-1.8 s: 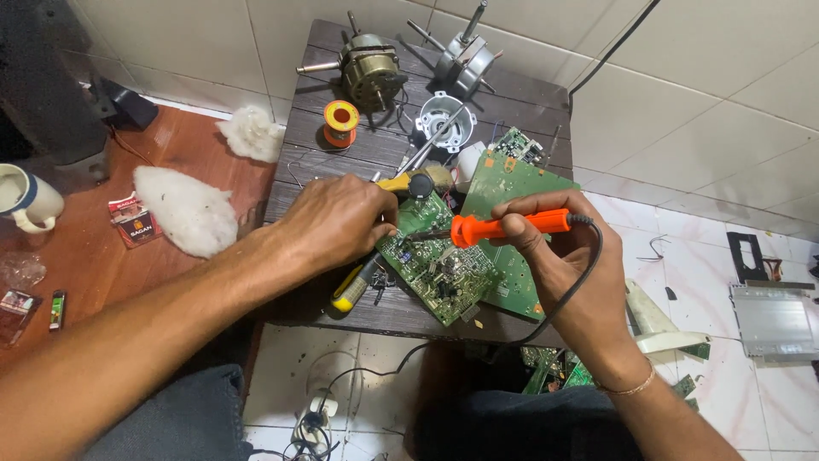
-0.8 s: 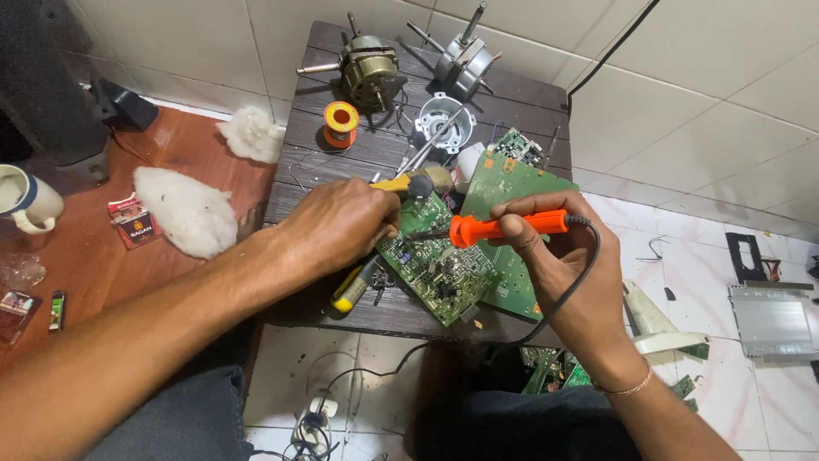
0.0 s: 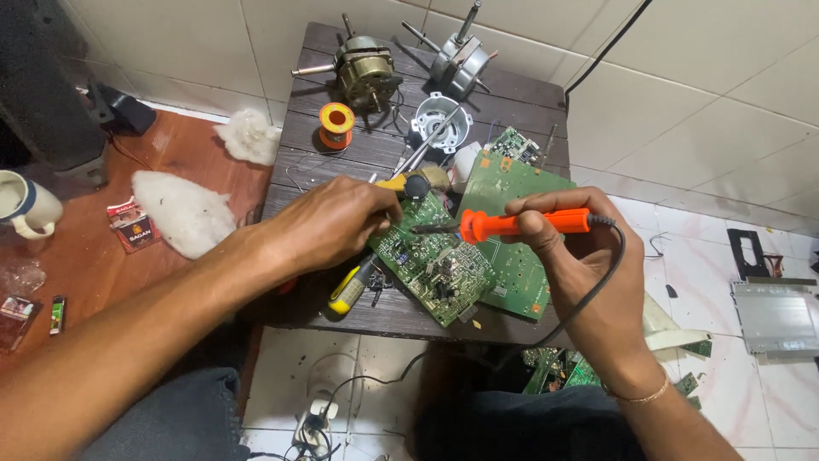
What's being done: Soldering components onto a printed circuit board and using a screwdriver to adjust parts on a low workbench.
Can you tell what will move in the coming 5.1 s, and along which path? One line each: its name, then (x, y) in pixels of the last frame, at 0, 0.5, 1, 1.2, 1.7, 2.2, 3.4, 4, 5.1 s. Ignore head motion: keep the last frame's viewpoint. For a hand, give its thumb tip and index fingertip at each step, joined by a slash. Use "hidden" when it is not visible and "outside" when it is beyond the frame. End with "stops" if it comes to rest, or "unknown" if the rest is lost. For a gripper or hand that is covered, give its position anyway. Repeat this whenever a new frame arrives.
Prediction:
orange soldering iron: (504, 225) (511, 230) (517, 234) (523, 233) (516, 231) (500, 234) stops
left hand: (380, 226)/(394, 221) (377, 234)/(386, 227) (366, 229)/(390, 228) (368, 231)/(383, 216) (373, 231)/(381, 228) stops
right hand: (522, 223)/(530, 209) (526, 228)/(534, 216) (529, 230)/(535, 217) (530, 227)/(536, 217) (517, 225)/(524, 218) (501, 231)/(508, 219) stops

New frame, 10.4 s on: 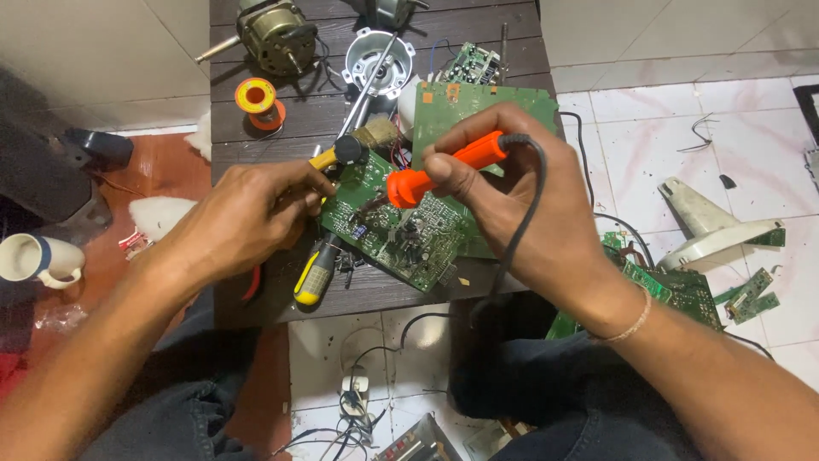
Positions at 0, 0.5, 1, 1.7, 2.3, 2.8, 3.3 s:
orange soldering iron: (430, 177) (430, 174) (452, 153) (579, 95) (575, 101) (484, 161) (443, 174)
left hand: (308, 203)/(330, 196) (309, 206)/(329, 200) (302, 191)/(322, 196) (333, 224)/(342, 200) (340, 221)/(342, 206) (339, 224)/(341, 206) (333, 223)/(338, 206)
right hand: (425, 172)/(439, 153) (420, 172)/(436, 157) (452, 144)/(466, 125) (635, 72)/(651, 55) (628, 80)/(638, 66) (498, 146)/(509, 130) (446, 161)/(460, 149)

